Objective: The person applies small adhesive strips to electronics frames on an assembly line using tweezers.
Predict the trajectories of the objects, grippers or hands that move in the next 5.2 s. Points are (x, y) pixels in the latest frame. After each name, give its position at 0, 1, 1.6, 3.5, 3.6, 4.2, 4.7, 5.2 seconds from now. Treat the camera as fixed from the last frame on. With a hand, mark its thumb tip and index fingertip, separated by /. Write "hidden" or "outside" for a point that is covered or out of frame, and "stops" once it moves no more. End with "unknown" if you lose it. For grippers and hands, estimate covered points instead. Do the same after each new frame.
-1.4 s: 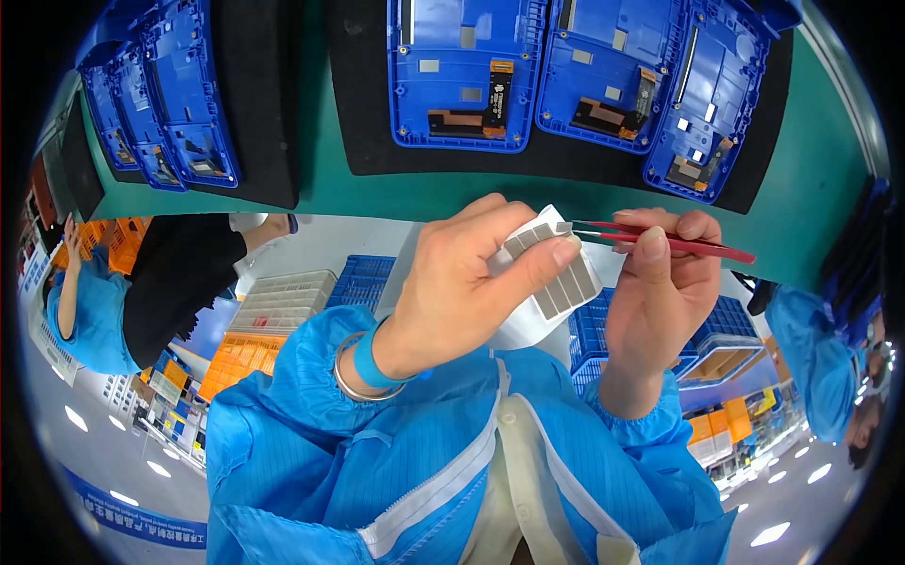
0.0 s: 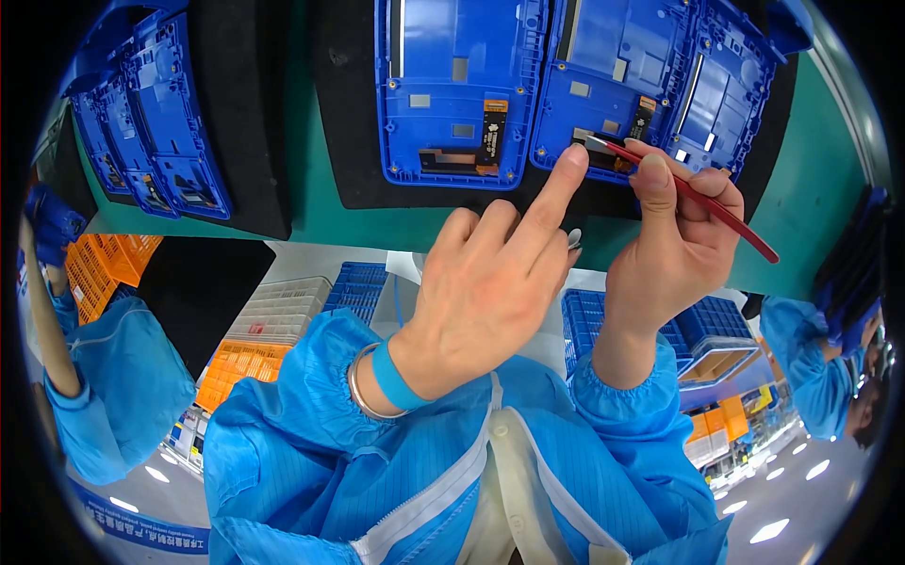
red tweezers: (689, 194) (687, 200) (671, 304) (565, 194) (564, 194) (755, 215) (797, 225) (742, 94)
white sheet of gray adhesive strips: (574, 239) (577, 227) (511, 317) (470, 249) (471, 249) (417, 249) (646, 238) (670, 334)
black foam tray with three blue frames: (573, 85) (573, 85) (573, 85) (573, 85) (573, 85) (573, 85) (740, 113) (812, 116)
left hand: (540, 260)/(531, 257) (543, 252)/(537, 244) (535, 310)/(511, 291) (450, 269)/(427, 270) (449, 267)/(424, 270) (409, 224)/(396, 217) (657, 203)/(639, 149) (686, 311)/(662, 205)
right hand: (657, 162)/(692, 174) (650, 166)/(696, 179) (631, 298)/(697, 282) (523, 165)/(573, 171) (518, 165)/(568, 170) (792, 234)/(796, 211) (792, 225)/(795, 228) (823, 204)/(809, 184)

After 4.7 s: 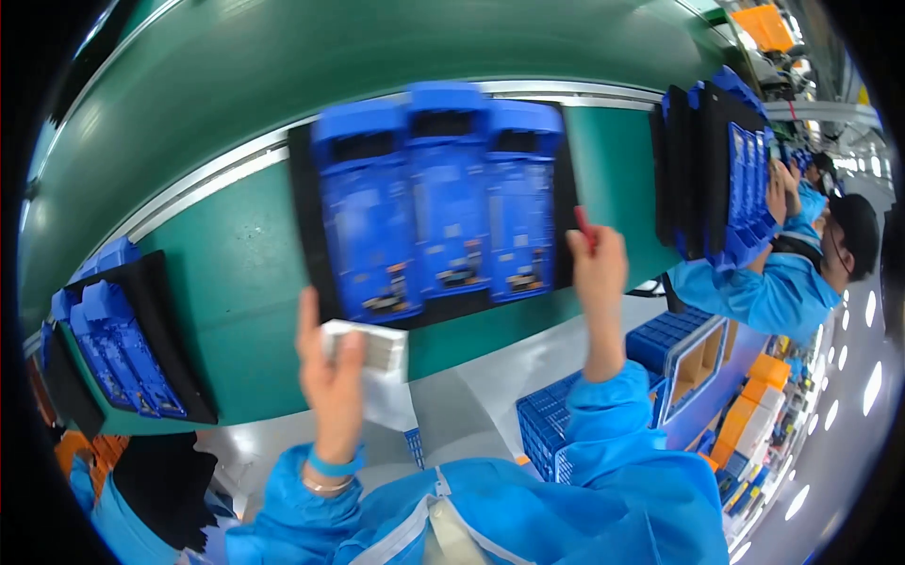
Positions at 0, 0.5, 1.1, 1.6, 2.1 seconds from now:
red tweezers: (584, 229) (402, 210) (168, 213) (184, 290) (224, 389)
white sheet of gray adhesive strips: (368, 356) (279, 397) (167, 437) (170, 454) (148, 440)
black foam tray with three blue frames: (443, 209) (499, 147) stops
black foam tray with three blue frames: (120, 343) (120, 343) (127, 340) (149, 331) (110, 362)
left hand: (352, 335)/(340, 308) (253, 385)/(258, 355) (150, 426)/(157, 411) (147, 431)/(158, 406) (147, 442)/(144, 416)
right hand: (576, 234)/(588, 232) (538, 208)/(524, 205) (163, 239)/(179, 224) (179, 185)/(186, 189) (214, 370)/(218, 353)

